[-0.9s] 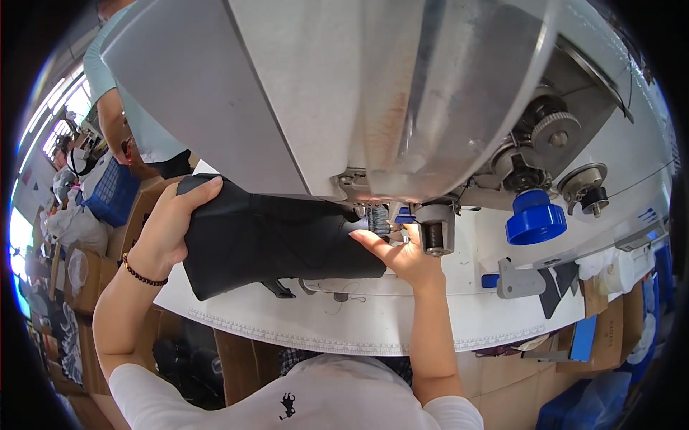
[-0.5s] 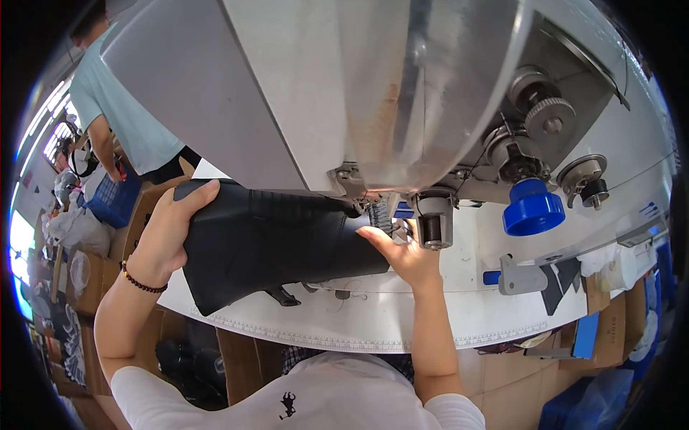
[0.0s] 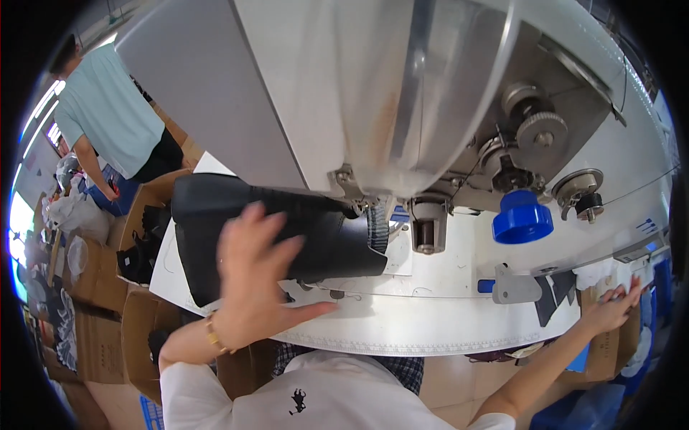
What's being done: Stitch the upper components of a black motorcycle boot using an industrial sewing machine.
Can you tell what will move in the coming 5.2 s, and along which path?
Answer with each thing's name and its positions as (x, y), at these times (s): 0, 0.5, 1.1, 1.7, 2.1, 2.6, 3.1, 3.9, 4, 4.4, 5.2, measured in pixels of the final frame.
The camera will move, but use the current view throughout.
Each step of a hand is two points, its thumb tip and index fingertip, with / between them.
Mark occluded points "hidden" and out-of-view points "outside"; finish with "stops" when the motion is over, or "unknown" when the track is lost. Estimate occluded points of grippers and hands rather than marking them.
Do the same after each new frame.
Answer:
black boot upper: (278, 231) (272, 233) (272, 236) (270, 230) (271, 235) (270, 234) (271, 232) (266, 232) (266, 232) (267, 236) (266, 241)
metal thread snips: (618, 297) hidden hidden hidden hidden hidden (430, 277) (393, 282) (392, 282) (397, 282) (405, 275)
left hand: (325, 304)/(301, 235) (341, 245)/(354, 223) (348, 243)/(356, 223) (337, 258)/(352, 226) (343, 247)/(354, 227) (343, 246)/(353, 225) (340, 261)/(356, 224) (316, 295)/(356, 262) (316, 295)/(357, 263) (318, 296)/(362, 263) (327, 299)/(360, 267)
right hand: (640, 285)/(639, 277) (667, 237)/(661, 226) (675, 227)/(668, 219) unknown

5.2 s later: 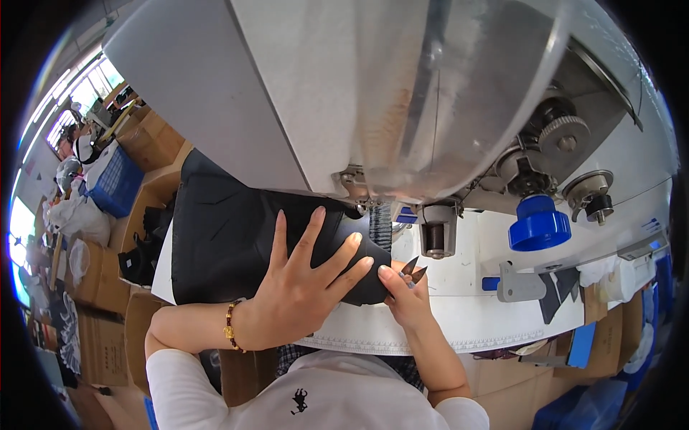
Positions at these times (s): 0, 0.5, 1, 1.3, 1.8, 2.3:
black boot upper: (267, 242) (270, 238) (272, 235) (269, 233) (268, 224) (279, 211)
metal thread snips: (409, 275) (414, 269) (412, 258) (413, 257) (403, 257) (389, 254)
left hand: (330, 301)/(364, 268) (335, 295)/(365, 262) (331, 287)/(365, 250) (329, 282)/(363, 246) (314, 271)/(353, 238) (339, 274)/(353, 250)
right hand: (384, 269)/(372, 270) (389, 260)/(383, 262) (388, 247)/(387, 247) (385, 247)/(383, 245) (372, 249)/(377, 242) (368, 240)/(357, 250)

